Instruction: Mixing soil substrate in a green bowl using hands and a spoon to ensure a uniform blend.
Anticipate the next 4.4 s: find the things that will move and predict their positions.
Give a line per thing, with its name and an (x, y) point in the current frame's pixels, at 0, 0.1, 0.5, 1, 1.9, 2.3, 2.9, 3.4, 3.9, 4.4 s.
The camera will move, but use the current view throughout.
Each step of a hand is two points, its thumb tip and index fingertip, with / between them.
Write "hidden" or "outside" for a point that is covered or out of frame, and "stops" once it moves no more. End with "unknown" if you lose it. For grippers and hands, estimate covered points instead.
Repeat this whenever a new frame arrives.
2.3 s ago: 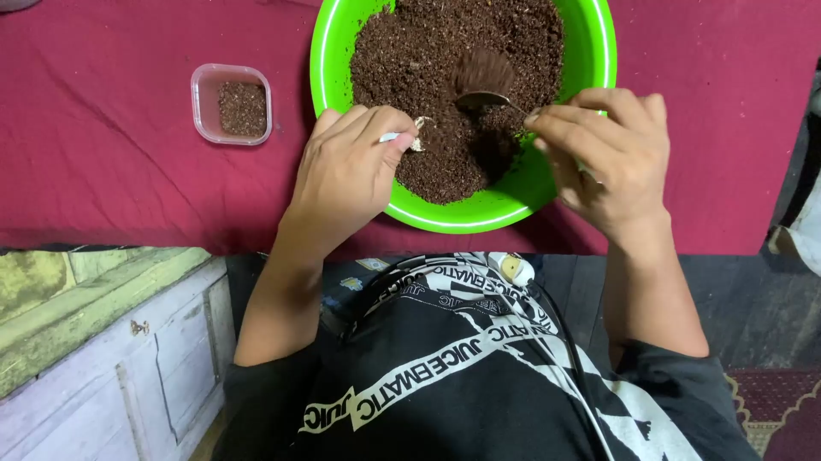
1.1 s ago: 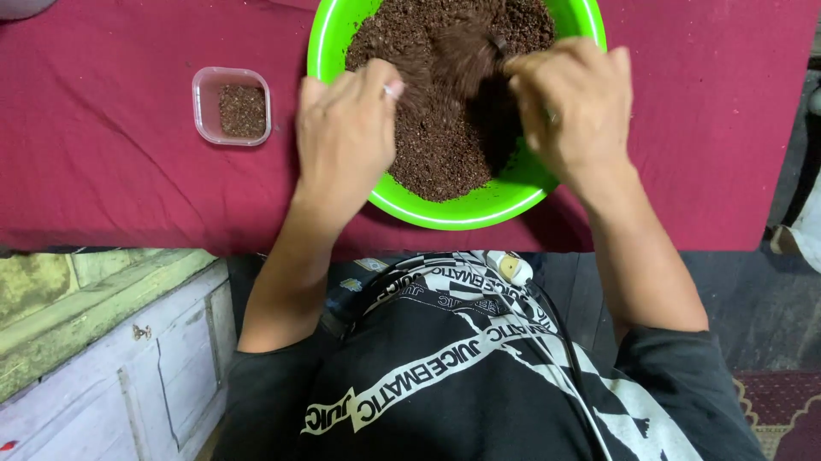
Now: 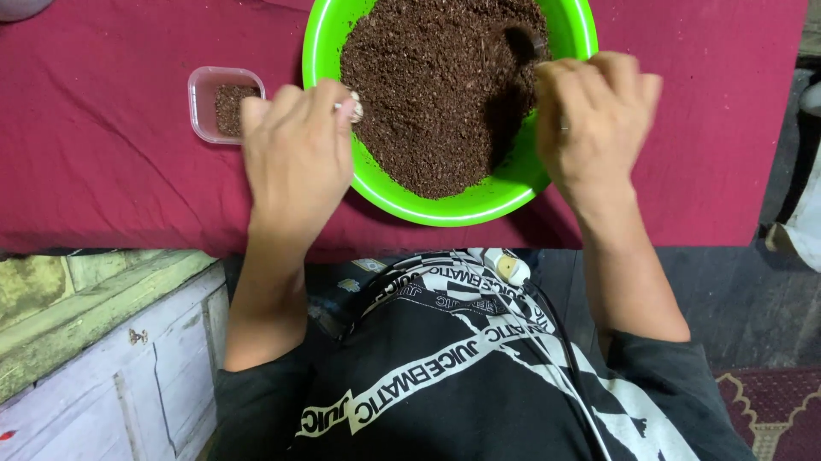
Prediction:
metal spoon: (535, 56) (491, 89) (490, 100) (488, 113) (496, 119) (530, 68) (534, 141) (562, 59) (540, 50) (510, 65)
small white plastic spoon: (349, 106) (384, 131) (435, 170) (349, 73) (404, 131) (381, 84) (383, 131) (351, 87) (375, 73) (391, 80)
left hand: (347, 102)/(342, 111) (381, 126)/(383, 131) (427, 168)/(430, 178) (350, 81)/(349, 96) (407, 129)/(403, 139) (381, 76)/(377, 82) (389, 129)/(380, 139) (348, 81)/(349, 86) (377, 60)/(378, 72) (391, 72)/(389, 83)
right hand: (545, 68)/(541, 67) (505, 102)/(496, 102) (537, 3)/(531, 2) (505, 134)/(495, 123) (510, 132)/(512, 139) (541, 68)/(533, 70) (534, 136)/(542, 142) (578, 45)/(584, 61) (555, 46)/(552, 52) (524, 76)/(517, 70)

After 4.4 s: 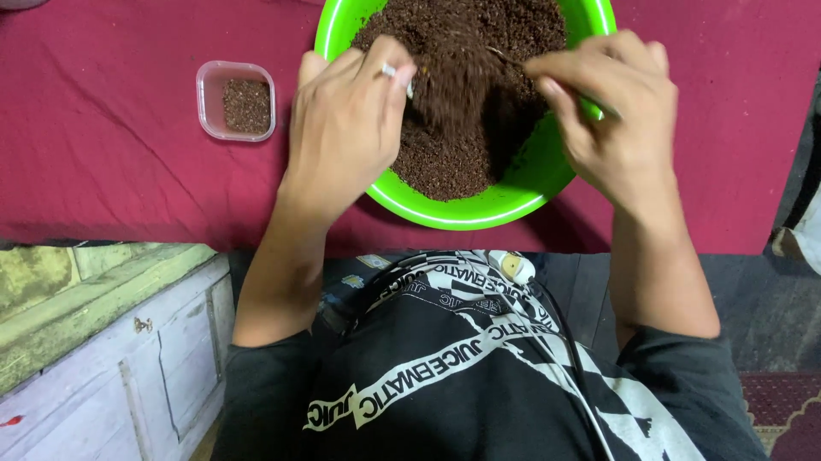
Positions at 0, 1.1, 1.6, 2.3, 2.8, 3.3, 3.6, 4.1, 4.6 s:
metal spoon: (523, 65) (511, 193) (503, 156) (544, 158) (501, 92) (501, 79) (524, 53) (534, 106) (452, 1)
small white plastic spoon: (400, 79) (399, 196) (367, 121) (373, 96) (418, 112) (421, 88) (403, 59) (414, 114) (377, 84)
left hand: (400, 72)/(398, 82) (381, 192)/(391, 211) (378, 125)/(377, 137) (373, 108)/(379, 119) (421, 107)/(412, 115) (420, 88)/(412, 96) (412, 76)/(414, 83) (419, 108)/(408, 120) (380, 92)/(375, 103)
right hand: (538, 77)/(531, 71) (552, 260)/(519, 213) (535, 192)/(526, 178) (558, 180)/(552, 168) (515, 107)/(507, 103) (503, 95)/(506, 88) (536, 69)/(524, 64) (546, 114)/(545, 118) (479, 26)/(465, 19)

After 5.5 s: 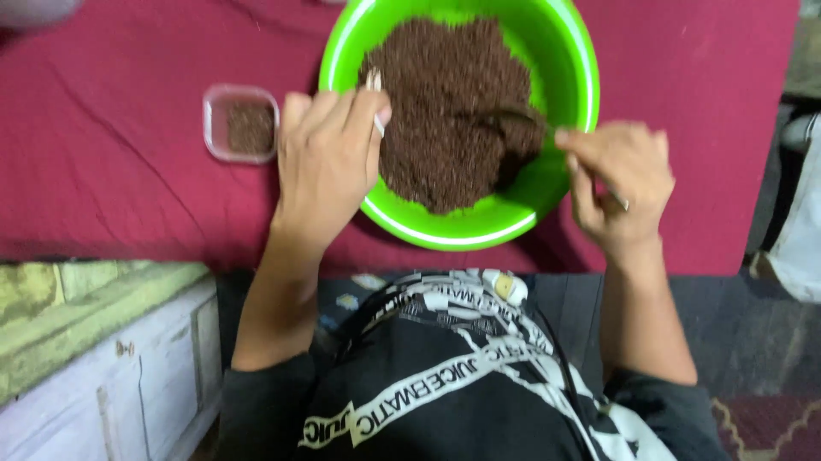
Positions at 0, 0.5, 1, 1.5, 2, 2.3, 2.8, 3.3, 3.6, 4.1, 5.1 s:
metal spoon: (539, 122) (503, 98) (502, 175) (498, 142) (474, 141) (437, 159) (539, 67) (502, 181) (514, 93) (462, 129) (487, 115)
small white plastic spoon: (376, 101) (409, 134) (434, 170) (411, 153) (392, 169) (367, 152) (379, 69) (401, 172) (393, 118) (374, 145) (422, 124)
left hand: (377, 109)/(382, 122) (413, 135)/(410, 140) (437, 184)/(435, 182) (420, 158)/(414, 160) (402, 175)/(394, 173) (367, 150)/(361, 148) (384, 74)/(373, 78) (406, 174)/(398, 180) (392, 120)/(391, 131) (375, 150)/(374, 157) (427, 134)/(420, 132)
right hand: (572, 150)/(559, 143) (522, 122)/(512, 112) (525, 185)/(517, 182) (514, 163)/(506, 156) (498, 149)/(492, 147) (463, 157)/(458, 157) (547, 67)/(547, 69) (518, 198)/(508, 189) (542, 99)/(521, 100) (473, 137)/(465, 125) (504, 142)/(497, 129)

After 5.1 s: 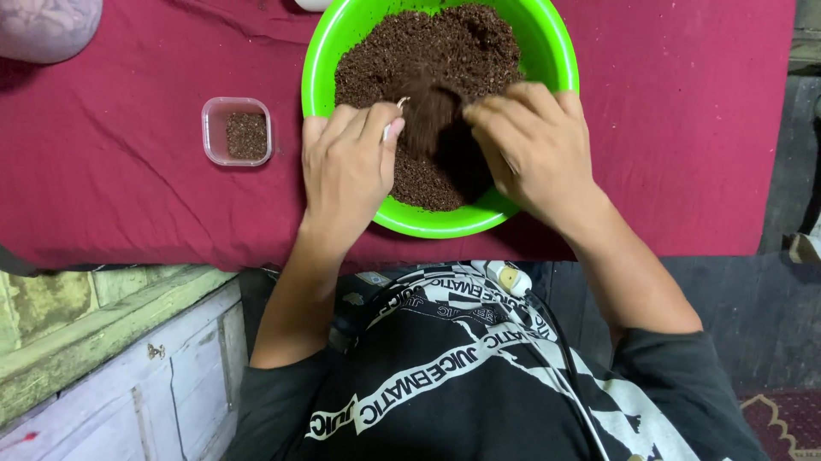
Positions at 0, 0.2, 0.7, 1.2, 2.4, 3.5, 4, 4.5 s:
metal spoon: (460, 102) (471, 151) (494, 136) (483, 148) (468, 194) (486, 21) (459, 128) (423, 129)
small white plastic spoon: (395, 115) (387, 151) (383, 155) (394, 167) (399, 182) (342, 64) (332, 57) (330, 58)
left hand: (400, 124)/(395, 124) (393, 156)/(388, 155) (385, 165)/(383, 159) (393, 178)/(395, 176) (399, 188)/(396, 188) (327, 53)/(332, 62) (306, 17)/(320, 35) (307, 12)/(305, 39)
right hand: (479, 128)/(472, 116) (495, 163)/(487, 156) (518, 160)/(508, 147) (497, 192)/(490, 172) (488, 207)/(485, 202) (503, 31)/(497, 29) (478, 148)/(464, 129) (440, 141)/(431, 126)

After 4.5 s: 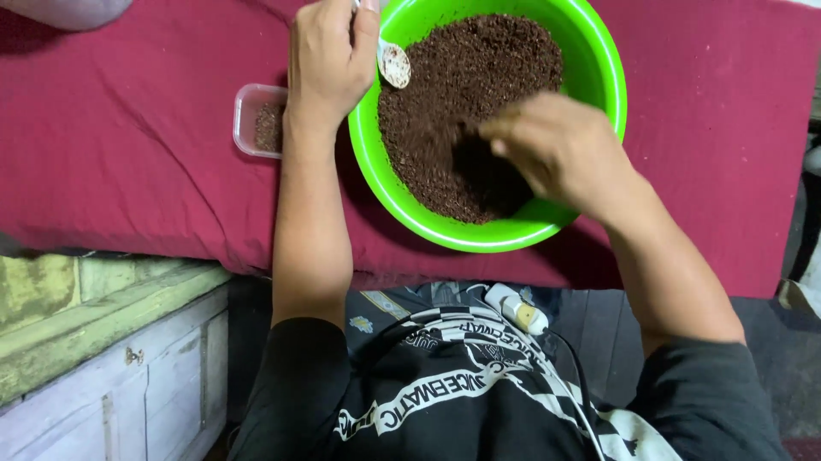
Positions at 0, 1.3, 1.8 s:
metal spoon: (477, 129) (491, 194) (561, 43)
right hand: (495, 142)/(485, 127) (518, 204)/(506, 192) (573, 51)/(572, 76)

